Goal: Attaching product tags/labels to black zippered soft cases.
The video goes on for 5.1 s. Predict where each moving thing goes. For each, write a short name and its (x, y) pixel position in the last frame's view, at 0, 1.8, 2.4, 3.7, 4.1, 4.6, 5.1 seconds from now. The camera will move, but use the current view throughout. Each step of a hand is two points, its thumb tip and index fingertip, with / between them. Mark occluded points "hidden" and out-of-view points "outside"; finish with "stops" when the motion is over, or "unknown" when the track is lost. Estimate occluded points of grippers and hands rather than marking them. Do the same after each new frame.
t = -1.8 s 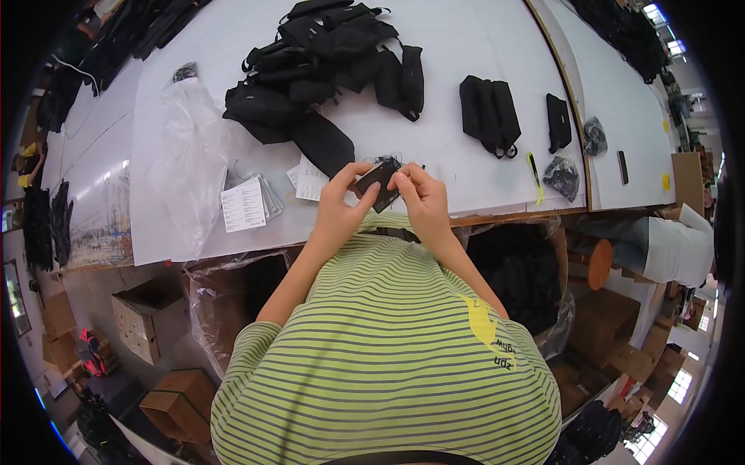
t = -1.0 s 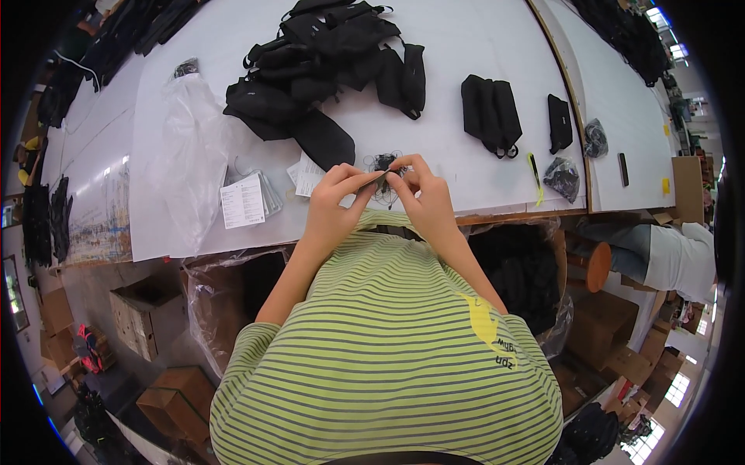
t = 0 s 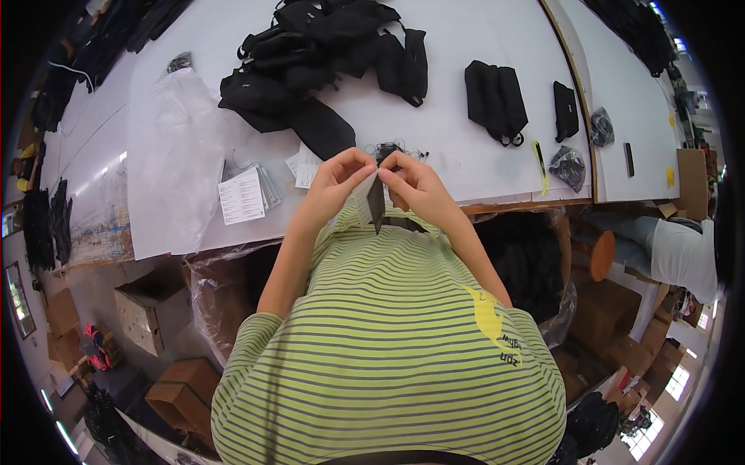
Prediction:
black zippered soft case: hidden (404, 152) (395, 160) (389, 158) stops
black and white hang tag: (372, 201) (395, 187) (374, 191) (392, 196) stops
left hand: (374, 169)/(374, 170) (387, 158)/(394, 150) (365, 174)/(362, 171) (381, 165)/(381, 172) stops
right hand: (379, 177)/(381, 181) (400, 166)/(401, 160) (380, 185)/(383, 179) (397, 166)/(395, 178) (395, 166)/(393, 175) stops

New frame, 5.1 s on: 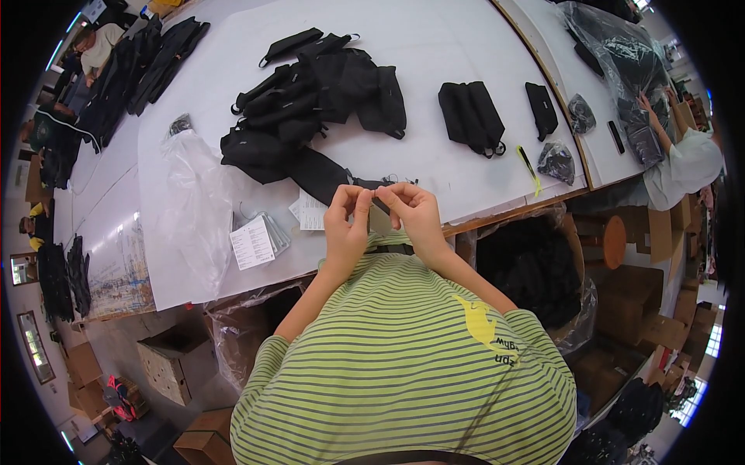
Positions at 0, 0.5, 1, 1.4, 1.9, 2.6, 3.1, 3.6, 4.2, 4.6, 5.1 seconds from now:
black zippered soft case: (371, 186) (370, 186) (380, 187) (377, 196) (384, 201) (381, 197) (403, 204) (391, 203) (390, 240) (367, 239) (384, 234)
black and white hang tag: (380, 220) (379, 220) (384, 232) (384, 232) (397, 233) (399, 225) (439, 245) (445, 245) (446, 231) (447, 224) (447, 156)
left hand: (368, 194)/(367, 200) (367, 194)/(366, 200) (372, 195)/(371, 196) (362, 189)/(367, 201) (368, 206)/(363, 210) (367, 208)/(372, 194) (385, 203)/(387, 190) (361, 210)/(373, 195) (365, 255)/(362, 244) (346, 250)/(345, 238) (362, 247)/(359, 234)
right hand: (379, 190)/(378, 199) (379, 190)/(379, 197) (379, 194)/(379, 201) (373, 188)/(374, 196) (393, 187)/(396, 192) (391, 195)/(405, 204) (417, 195)/(416, 186) (419, 198)/(414, 189) (419, 203)/(403, 210) (443, 229)/(442, 218) (457, 156)/(440, 167)

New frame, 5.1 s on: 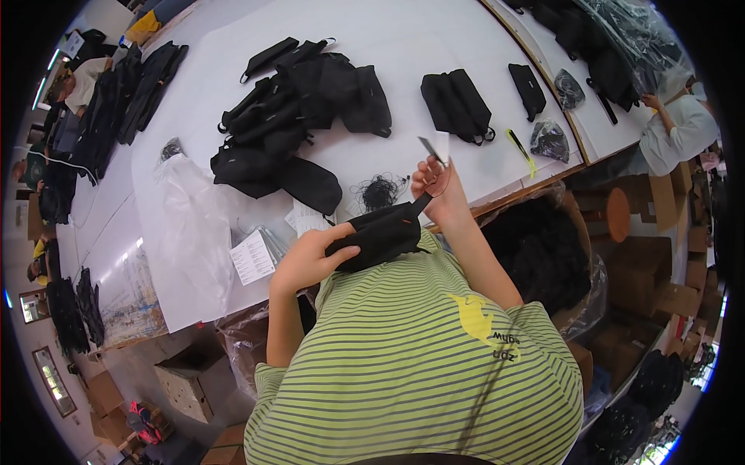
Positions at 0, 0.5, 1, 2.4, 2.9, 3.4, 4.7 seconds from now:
black zippered soft case: (378, 235) (390, 224) (393, 232) (387, 221) (390, 221) (401, 221) (402, 218)
black and white hang tag: (435, 149) (410, 147) hidden hidden hidden hidden hidden
left hand: (357, 250)/(353, 238) (369, 238)/(363, 226) (384, 231)/(379, 221) (229, 235)/(223, 236) (213, 252)/(202, 248) (193, 238)/(188, 235) (339, 153)/(329, 141)
right hand: (445, 148)/(430, 161) (414, 145)/(429, 159) (404, 233)/(414, 224) (405, 227)/(427, 227) (407, 227)/(432, 226) (417, 225)/(442, 224) (420, 228)/(436, 219)

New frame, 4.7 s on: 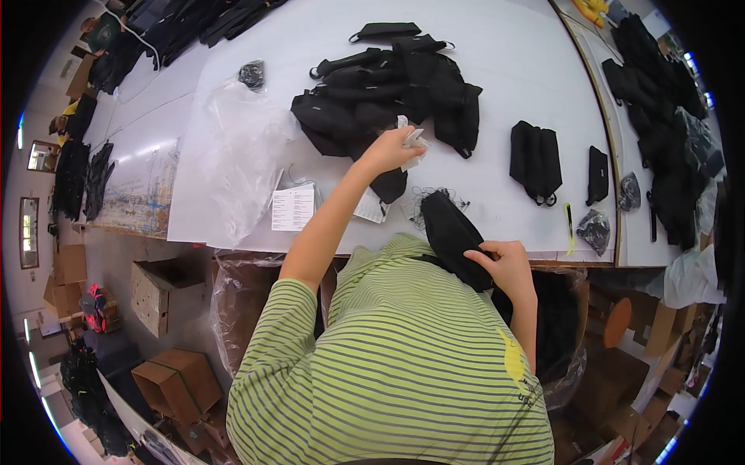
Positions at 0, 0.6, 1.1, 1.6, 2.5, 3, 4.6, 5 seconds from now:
black zippered soft case: (455, 238) (448, 240) (447, 240) (423, 244) (393, 200) (378, 177) (379, 172) (409, 179)
handful of small white sachets: (411, 139) (425, 161) stops
left hand: (423, 151)/(417, 136) (418, 152)/(419, 133) (433, 217)/(436, 211) (433, 228)/(425, 224) (368, 215)/(311, 187) (369, 179)/(369, 160) (369, 151)/(386, 149) (374, 170)/(401, 163)
right hand: (468, 255)/(483, 253) (459, 259)/(471, 254) (446, 250)/(459, 247) (434, 246)/(445, 239) (420, 222)/(428, 213) (439, 203)/(440, 188) (422, 221)/(421, 211) (431, 223)/(432, 190)

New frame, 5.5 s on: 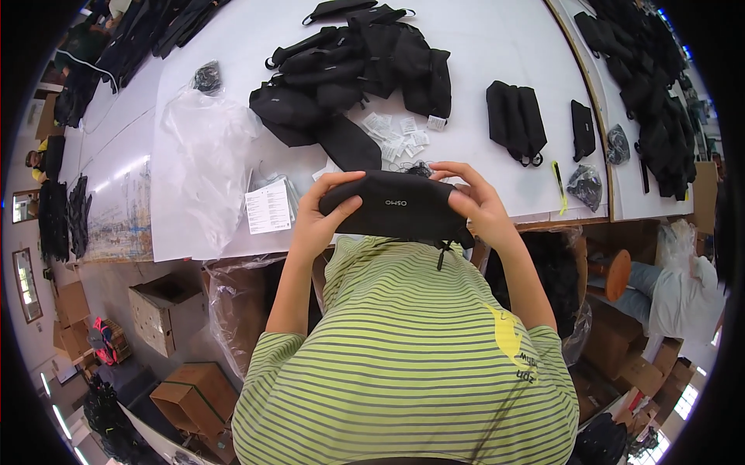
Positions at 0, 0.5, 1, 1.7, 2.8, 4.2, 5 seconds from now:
black zippered soft case: (398, 207) (441, 211) (576, 108) (548, 124) stops
black and white hang tag: hidden hidden hidden hidden (295, 202) (394, 238) (420, 190)
black tag string: hidden hidden hidden (441, 184) (478, 183) (405, 212) (432, 196)
left hand: (362, 205)/(360, 179) (377, 210)/(375, 212) (381, 204)/(376, 187) (365, 196)/(361, 187) (297, 192)/(282, 187) (401, 212)/(400, 212) (341, 66)/(340, 62)
right hand: (445, 203)/(435, 176) (448, 217)/(439, 203) (564, 141)/(580, 122) (442, 189)/(444, 183) (479, 173)/(484, 169) (412, 214)/(415, 213) (431, 199)/(432, 201)

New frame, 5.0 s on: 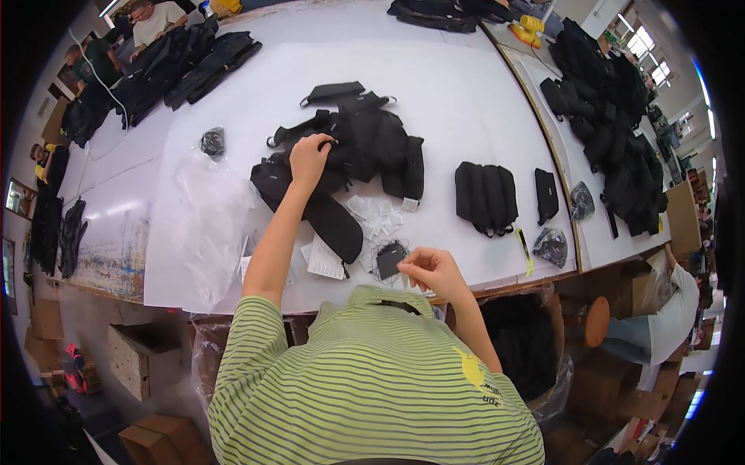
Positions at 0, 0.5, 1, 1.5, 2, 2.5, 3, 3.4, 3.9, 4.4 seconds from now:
black zippered soft case: (326, 157) (369, 214) (370, 226) (376, 238) (373, 237) (373, 238) (375, 257) (388, 272) (396, 281) (383, 292)
black and white hang tag: (391, 260) (383, 257) (383, 257) (392, 265) (390, 266) (391, 267) (404, 282) (415, 289) (452, 281) (448, 314)
black tag string: (402, 265) (384, 239) (381, 242) (393, 252) (390, 251) (389, 254) (399, 247) (439, 257) (462, 251) (427, 308)
left hand: (329, 148)/(328, 145) (375, 241)/(365, 240) (370, 244)/(368, 240) (382, 258)/(381, 255) (386, 260)/(382, 258) (386, 262)/(379, 259) (376, 248)/(395, 242) (375, 283)/(380, 269) (378, 287)/(373, 276) (364, 306)/(356, 300)
right hand: (400, 267)/(401, 270) (385, 241)/(387, 237) (388, 249)/(389, 242) (404, 243)/(407, 243) (396, 245)/(393, 251) (391, 251)/(393, 255) (410, 235)/(405, 244) (466, 235)/(452, 251) (481, 230)/(463, 246) (436, 308)/(439, 275)

